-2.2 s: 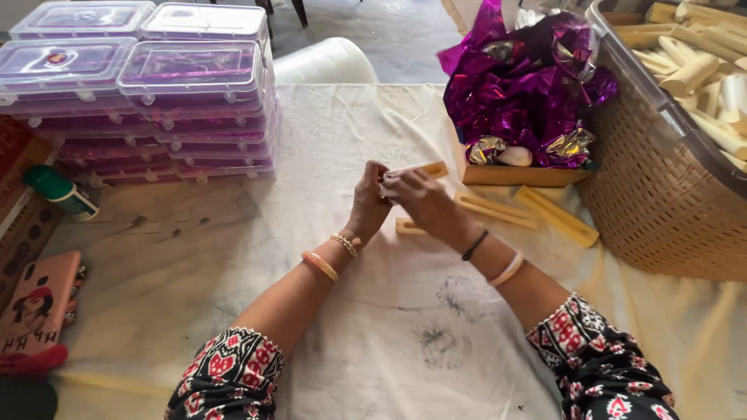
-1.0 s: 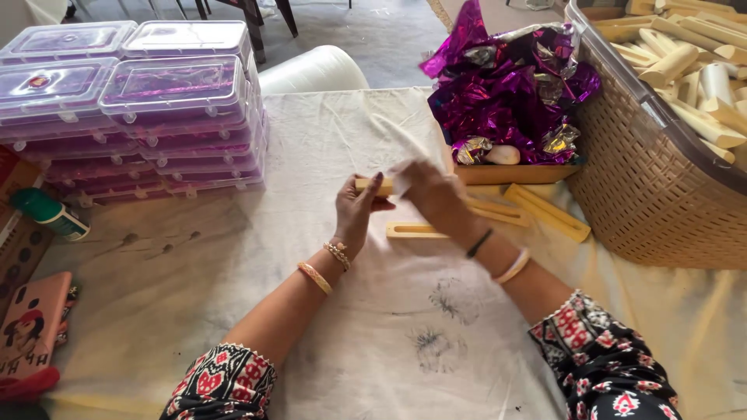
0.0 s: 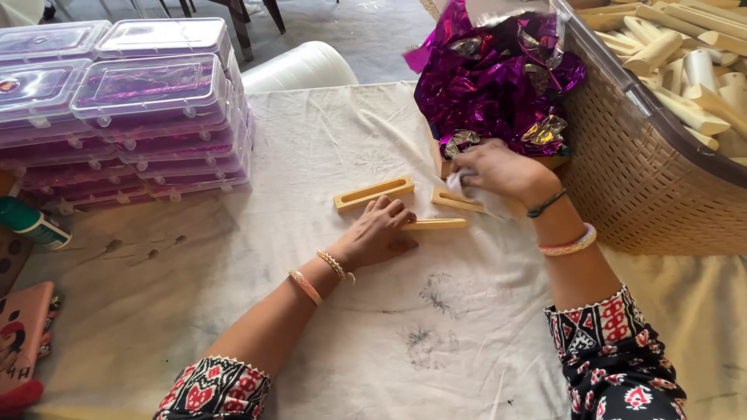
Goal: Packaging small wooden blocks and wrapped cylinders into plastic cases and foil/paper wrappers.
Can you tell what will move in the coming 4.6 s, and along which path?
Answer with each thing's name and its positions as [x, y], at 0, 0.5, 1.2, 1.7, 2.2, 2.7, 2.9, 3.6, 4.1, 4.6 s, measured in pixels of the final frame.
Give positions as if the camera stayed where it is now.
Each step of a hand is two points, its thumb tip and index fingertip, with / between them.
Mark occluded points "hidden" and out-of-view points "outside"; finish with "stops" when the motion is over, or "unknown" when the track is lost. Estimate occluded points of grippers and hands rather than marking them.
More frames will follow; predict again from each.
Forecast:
grooved wooden half-cylinder block: [373, 194] [373, 194] [373, 194] [373, 194] [373, 194] [373, 194] [381, 193] [369, 187] [360, 182] [350, 188]
grooved wooden half-cylinder block: [428, 224] [420, 213] [413, 215] [409, 217] [383, 177] [383, 183] [379, 186] [368, 178] [359, 175] [349, 181]
small white wiping cloth: [460, 182] [441, 183] [396, 215] [448, 225] [495, 217] [492, 218] [492, 218] [492, 218] [487, 228] [500, 219]
left hand: [411, 241]/[407, 224] [404, 225]/[396, 212] [405, 227]/[391, 191] [406, 224]/[396, 198] [377, 186]/[368, 176] [370, 195]/[365, 181] [369, 200]/[362, 184] [351, 200]/[345, 182] [345, 197]/[338, 176] [383, 203]/[378, 184]
right hand: [463, 183]/[454, 174] [436, 179]/[429, 172] [400, 218]/[392, 210] [445, 200]/[431, 202] [488, 189]/[468, 184] [417, 191]/[410, 168] [406, 194]/[398, 164] [407, 186]/[399, 158] [469, 226]/[467, 196] [495, 191]/[487, 186]

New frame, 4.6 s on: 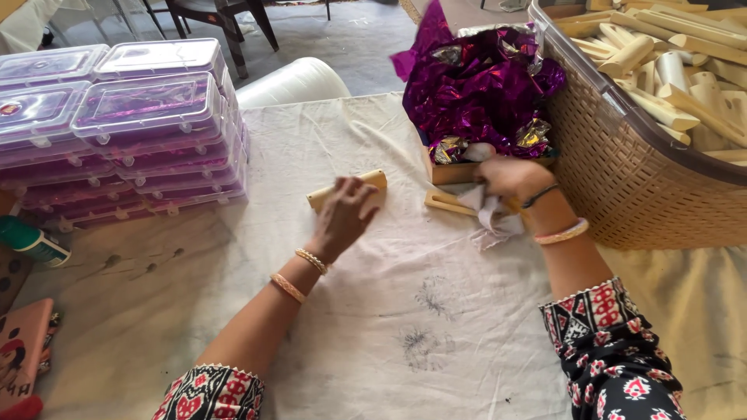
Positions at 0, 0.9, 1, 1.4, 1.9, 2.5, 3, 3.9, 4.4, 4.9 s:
grooved wooden half-cylinder block: [455, 205] [413, 226] [410, 224] [419, 240] [419, 240] [419, 240] [419, 240] [419, 240] [422, 240] [413, 223]
grooved wooden half-cylinder block: [514, 204] [514, 204] [514, 204] [490, 198] [400, 218] [398, 219] [397, 215] [392, 210] [410, 217] [411, 211]
small white wiping cloth: [491, 218] [472, 225] [480, 213] [498, 216] [418, 217] [398, 214] [420, 212] [399, 217] [514, 202] [514, 202]
left hand: [379, 209]/[373, 190] [396, 241]/[391, 204] [395, 243]/[393, 214] [403, 239]/[397, 229] [392, 224]/[384, 202] [389, 232]/[382, 197] [389, 229]/[380, 194] [381, 206]/[379, 206] [400, 242]/[391, 223] [394, 222]/[391, 216]
right hand: [488, 192]/[480, 188] [456, 208]/[455, 207] [488, 188]/[487, 182] [494, 212]/[493, 193] [434, 230]/[432, 208] [393, 205]/[388, 198] [419, 214]/[417, 207] [404, 212]/[406, 201] [477, 216]/[462, 191] [444, 227]/[440, 214]

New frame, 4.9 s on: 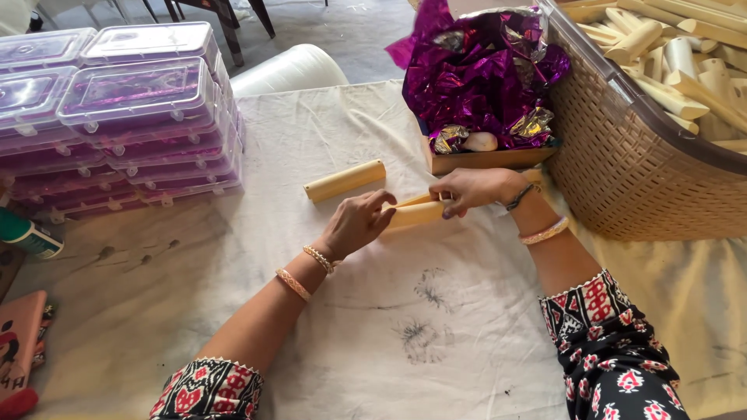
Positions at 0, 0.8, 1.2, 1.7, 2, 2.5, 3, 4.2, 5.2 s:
grooved wooden half-cylinder block: [414, 215] [407, 206] [439, 199] [479, 176] stops
grooved wooden half-cylinder block: [413, 203] [409, 212] [439, 207] [479, 186] stops
purple and silver foil sheet: hidden hidden hidden hidden hidden hidden hidden [470, 105] [493, 88]
pile of crumpled purple foil: [482, 77] [482, 77] [482, 77] [482, 77] [482, 77] [472, 69] [479, 63] [484, 54] [498, 43]
left hand: [396, 214]/[393, 207] [395, 224]/[387, 207] [395, 216]/[387, 197] [386, 214]/[383, 208] [387, 215]/[384, 211] [453, 121]/[448, 112] [473, 91]/[468, 86] [468, 131]/[456, 88] [463, 130]/[455, 101]
right hand: [446, 219]/[442, 205] [431, 213]/[424, 192] [473, 208]/[464, 190] [490, 139]/[496, 126] [515, 62]/[515, 53] [488, 98]/[490, 87] [476, 110]/[478, 99] [477, 109]/[473, 98] [533, 47]/[529, 39]

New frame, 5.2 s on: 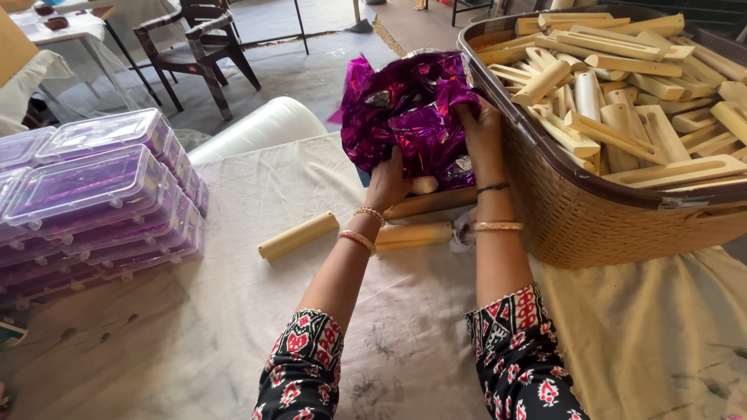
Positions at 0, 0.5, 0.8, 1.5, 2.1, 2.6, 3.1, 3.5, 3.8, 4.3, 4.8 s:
grooved wooden half-cylinder block: [413, 232] [413, 232] [413, 232] [413, 232] [413, 232] [413, 232] [413, 232] [413, 232] [413, 232] [429, 215] [445, 197]
grooved wooden half-cylinder block: [413, 243] [413, 243] [413, 243] [413, 243] [413, 243] [413, 243] [413, 243] hidden hidden hidden [444, 205]
purple and silver foil sheet: [430, 140] [424, 144] [415, 150] [394, 179] [290, 251] [316, 240] [352, 272] [388, 275] [422, 256] [430, 247] [445, 243]
purple and silver foil sheet: hidden hidden hidden [346, 138] [197, 233] [54, 249] [175, 324] [242, 334] [310, 293] stops
left hand: [413, 178]/[400, 153] [383, 140]/[388, 136] [396, 134]/[390, 120] [345, 145]/[347, 141] [251, 222]/[260, 216] [157, 211]/[146, 227] [329, 264]/[327, 248] [351, 260]/[331, 235] [384, 252]/[383, 243] [398, 265]/[398, 247] [424, 262]/[402, 229]
right hand: [454, 103]/[450, 96] [465, 93]/[466, 80] [438, 105]/[436, 114] [412, 133]/[407, 128] [315, 195]/[300, 179] [317, 202]/[313, 198] [331, 224]/[326, 219] [366, 232]/[366, 227] [434, 207]/[429, 212] [437, 222]/[432, 222] [481, 218]/[468, 189]

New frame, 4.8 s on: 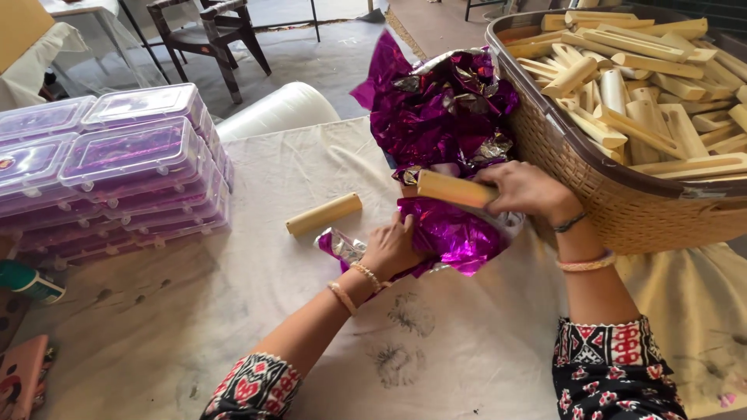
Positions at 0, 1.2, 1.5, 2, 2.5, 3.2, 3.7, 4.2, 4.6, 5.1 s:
purple and silver foil sheet: [453, 233] [430, 213] stops
purple and silver foil sheet: [347, 251] [249, 272] [269, 264] [252, 283] [282, 299] [309, 281] [376, 148] [367, 160] [381, 160] [380, 174]
pile of crumpled purple foil: [441, 110] [441, 110] [441, 110] [441, 110] [441, 110] [441, 110] [441, 112] [436, 117] [433, 123] [441, 128]
left hand: [429, 252]/[409, 220] [320, 219]/[317, 206] [321, 221]/[322, 209] [321, 232]/[314, 215] [312, 250]/[303, 228] [356, 233]/[350, 237] [400, 108]/[377, 80] [399, 148]/[410, 127] [391, 115]/[366, 106] [400, 123]/[402, 125]
right hand: [488, 211]/[476, 182] [346, 233]/[331, 187] [350, 223]/[334, 210] [351, 206]/[337, 201] [347, 250]/[336, 210] [421, 138]/[427, 94] [424, 139]/[428, 102] [432, 79]/[455, 54] [434, 96]/[467, 53] [442, 90]/[469, 73]

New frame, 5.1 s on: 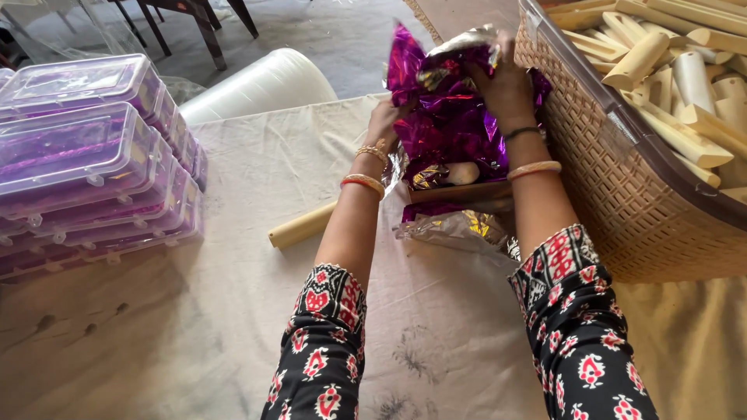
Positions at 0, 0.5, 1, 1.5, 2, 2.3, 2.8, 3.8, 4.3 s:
purple and silver foil sheet: [391, 169] [382, 166] [383, 164] [391, 157] stops
pile of crumpled purple foil: [461, 111] [467, 125] [467, 125] [469, 124] [477, 122] stops
white cylinder: [692, 81] [692, 81] [692, 81] [692, 81] [690, 95] [695, 119] [692, 100] [684, 78] outside
left hand: [411, 100]/[413, 102] [431, 113]/[416, 105] [440, 118]/[440, 100] [438, 122]/[433, 115] stops
right hand: [468, 65]/[500, 45] [442, 85]/[456, 91] [449, 97]/[458, 89] [515, 67]/[515, 52] [656, 109]/[655, 78] [632, 110]/[622, 51] [666, 107]/[668, 62] [668, 112]/[680, 39] [712, 69]/outside

